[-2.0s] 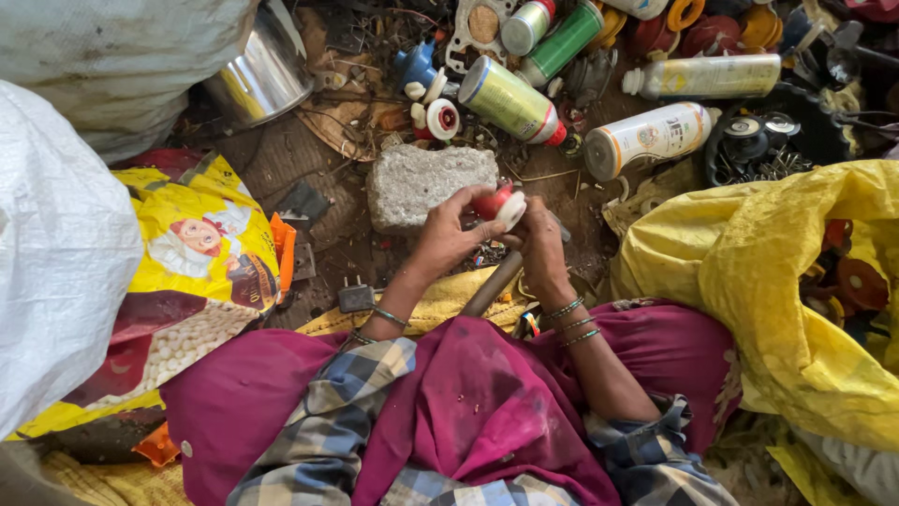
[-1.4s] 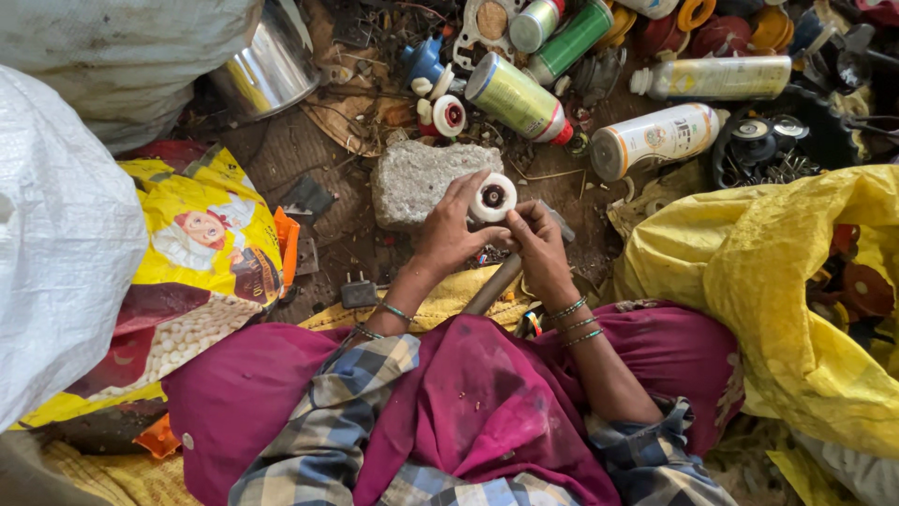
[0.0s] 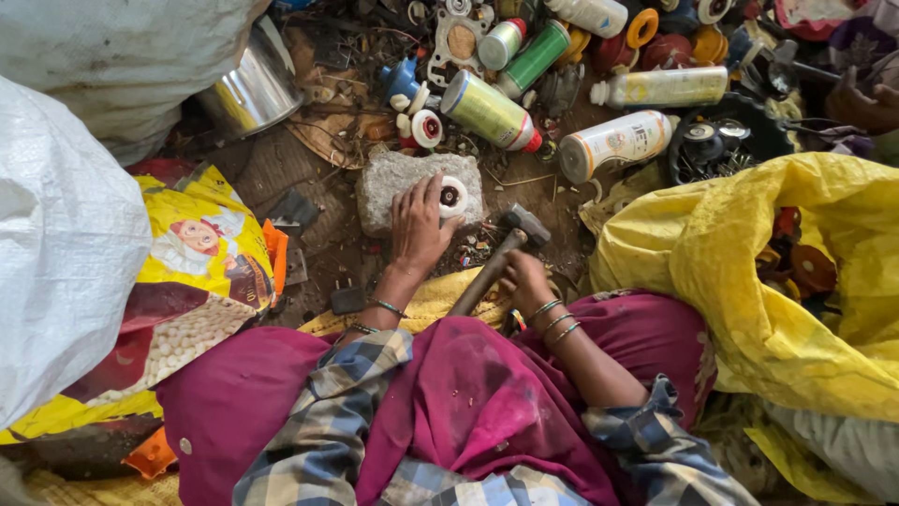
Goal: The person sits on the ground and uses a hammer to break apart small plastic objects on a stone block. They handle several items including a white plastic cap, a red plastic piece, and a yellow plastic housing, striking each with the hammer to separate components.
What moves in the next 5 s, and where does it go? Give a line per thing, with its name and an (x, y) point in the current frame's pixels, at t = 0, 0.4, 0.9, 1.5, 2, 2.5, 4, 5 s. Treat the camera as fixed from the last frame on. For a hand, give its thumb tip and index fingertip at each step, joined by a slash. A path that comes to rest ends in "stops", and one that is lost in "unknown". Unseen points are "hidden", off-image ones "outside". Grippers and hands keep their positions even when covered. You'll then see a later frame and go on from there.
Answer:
hammer with wooden handle: (503, 253) (503, 253) (525, 250) (492, 209) (490, 208) (491, 206) (497, 207) (504, 212)
right hand: (507, 249)/(506, 250) (477, 265)/(507, 259) (515, 226)/(514, 230) (484, 229)/(498, 192) (485, 231)/(496, 193) (488, 235)/(498, 196) (490, 233)/(504, 198) (491, 228)/(506, 202)

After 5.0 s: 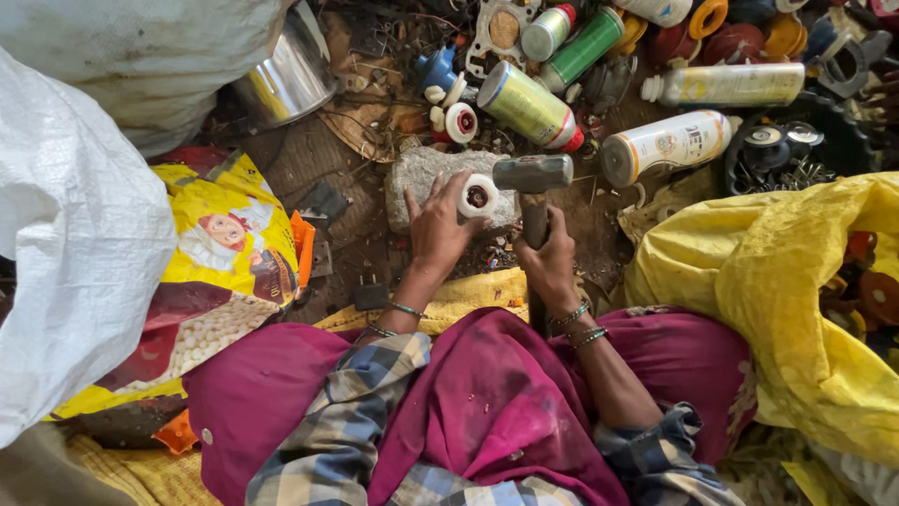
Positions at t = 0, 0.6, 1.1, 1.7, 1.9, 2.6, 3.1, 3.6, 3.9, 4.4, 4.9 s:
hammer with wooden handle: (535, 218) (539, 237) (530, 242) (527, 250) stops
white round plastic cap: (478, 197) (475, 187) (430, 166) (511, 213) (513, 215) (467, 190) (472, 195) (476, 200) (480, 203) (495, 231) (485, 282)
left hand: (490, 223)/(468, 170) (498, 210)/(462, 168) (408, 163)/(442, 160) (524, 233)/(506, 185) (531, 242)/(506, 181) (466, 187)/(472, 164) (472, 190)/(478, 174) (476, 195)/(481, 181) (491, 203)/(485, 183) (510, 237)/(502, 208) (486, 290)/(493, 267)
right hand: (520, 234)/(538, 207) (525, 239)/(546, 242) (530, 235)/(541, 216) (563, 215)/(523, 203) (534, 218)/(518, 199) (556, 207)/(535, 197) (558, 206)/(538, 206) (620, 190)/(611, 187) (566, 204)/(558, 196) (546, 222)/(540, 220) (547, 255)/(545, 245)

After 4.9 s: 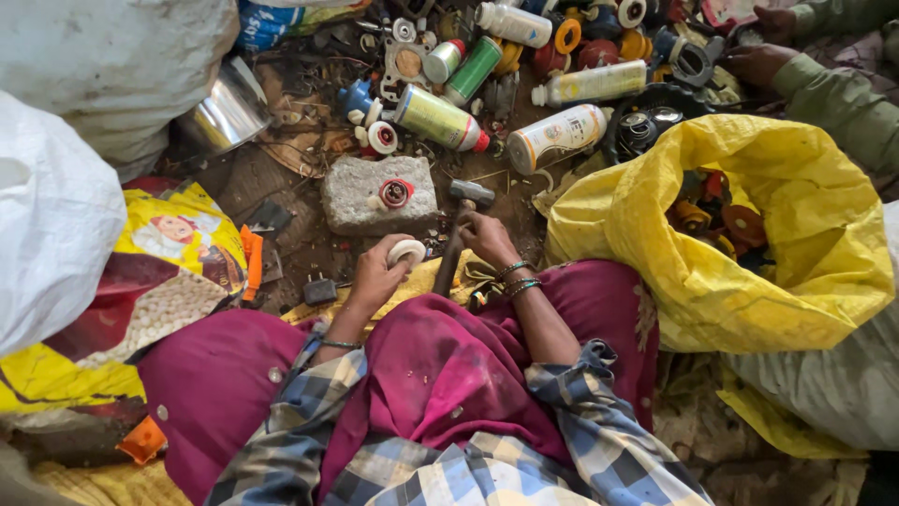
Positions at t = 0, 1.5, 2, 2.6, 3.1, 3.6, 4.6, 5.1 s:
red plastic piece: (396, 193) (396, 193) (396, 193) (389, 192) (391, 196) (395, 194) (394, 183) (429, 193)
left hand: (408, 261)/(410, 240) (141, 252)/(112, 227) (393, 201)/(386, 174) (403, 216)/(382, 160) (392, 209)/(372, 172) (379, 213)/(380, 175) (386, 181)/(390, 172) (404, 205)/(411, 180)
right hand: (462, 230)/(460, 223) (453, 264)/(450, 254) (453, 258)/(451, 247) (441, 248)/(436, 235) (431, 235)/(427, 222) (385, 207)/(388, 171) (411, 182)/(410, 169) (441, 182)/(426, 186)

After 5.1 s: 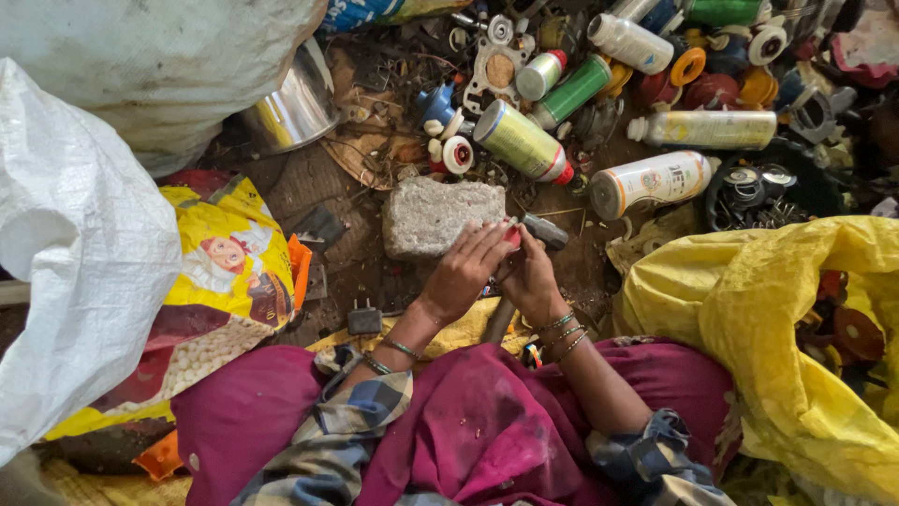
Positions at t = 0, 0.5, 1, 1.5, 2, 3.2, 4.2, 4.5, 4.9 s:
red plastic piece: (511, 236) (463, 210) (459, 211) (446, 211) (450, 216) (497, 237) (488, 222) (469, 222) (472, 221)
left hand: (491, 260)/(508, 237) (467, 225)/(463, 209) (463, 224)/(461, 210) (453, 225)/(450, 209) (458, 229)/(456, 212) (474, 228)/(495, 218) (481, 231)/(482, 207) (470, 234)/(470, 224) (467, 236)/(470, 230)
right hand: (526, 225)/(509, 227) (529, 222)/(490, 223) (510, 233)/(497, 221) (708, 211)/(705, 184) (572, 231)/(564, 230) (536, 216)/(500, 219) (549, 213)/(508, 215) (550, 216)/(519, 213) (546, 218)/(524, 214)

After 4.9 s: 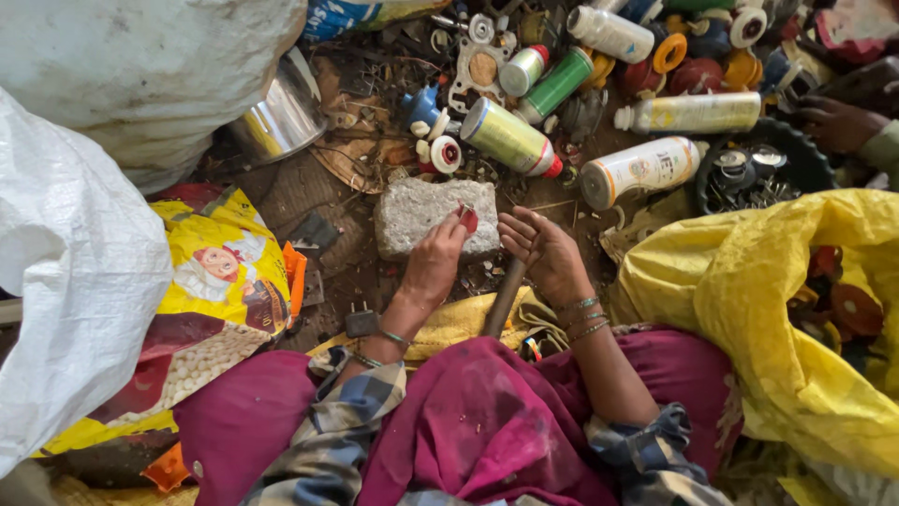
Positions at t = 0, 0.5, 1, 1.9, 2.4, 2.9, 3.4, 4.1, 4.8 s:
hammer with wooden handle: (515, 270) (515, 270) (515, 270) (526, 263) (542, 256) (544, 254) (484, 250) (476, 238) (497, 246)
red plastic piece: (466, 219) (495, 221) (503, 230) (439, 228) (439, 233) stops
left hand: (461, 234)/(463, 228) (478, 232)/(486, 218) (504, 261)/(498, 218) (441, 241)/(436, 226) (435, 248)/(435, 230) (428, 247)/(433, 229) (421, 249)/(429, 228) (424, 252)/(434, 232) (421, 239)/(429, 222)
right hand: (538, 212)/(517, 210) (518, 219)/(493, 212) (546, 208)/(496, 232) (503, 283)/(540, 271) (537, 249)/(532, 251) (529, 263)/(537, 254) (481, 283)/(496, 252) (473, 275)/(485, 241) (491, 280)/(505, 244)

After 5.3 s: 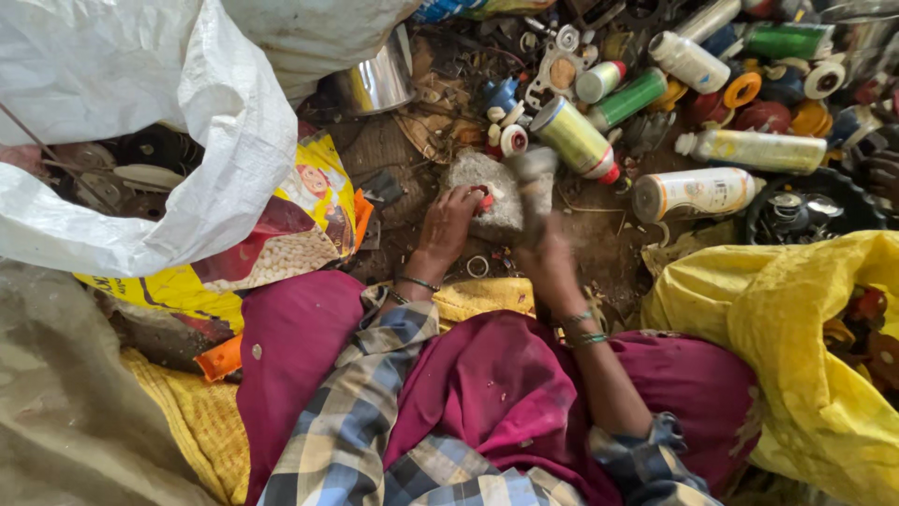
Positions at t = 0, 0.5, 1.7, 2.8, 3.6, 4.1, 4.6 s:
hammer with wooden handle: (537, 208) (546, 223) (552, 230) (535, 236) (569, 236) (572, 274) (556, 279)
red plastic piece: (482, 198) (499, 210) (490, 207) stops
left hand: (468, 208)/(479, 193) (476, 220)/(491, 207) (473, 207)/(489, 202) (471, 206)/(488, 200) (469, 209)/(476, 196) stops
right hand: (521, 246)/(538, 222) (531, 256)/(554, 225) (536, 259)/(557, 235) (523, 261)/(551, 226) (547, 250)/(558, 244) (565, 261)/(582, 254) (508, 214)/(508, 191)

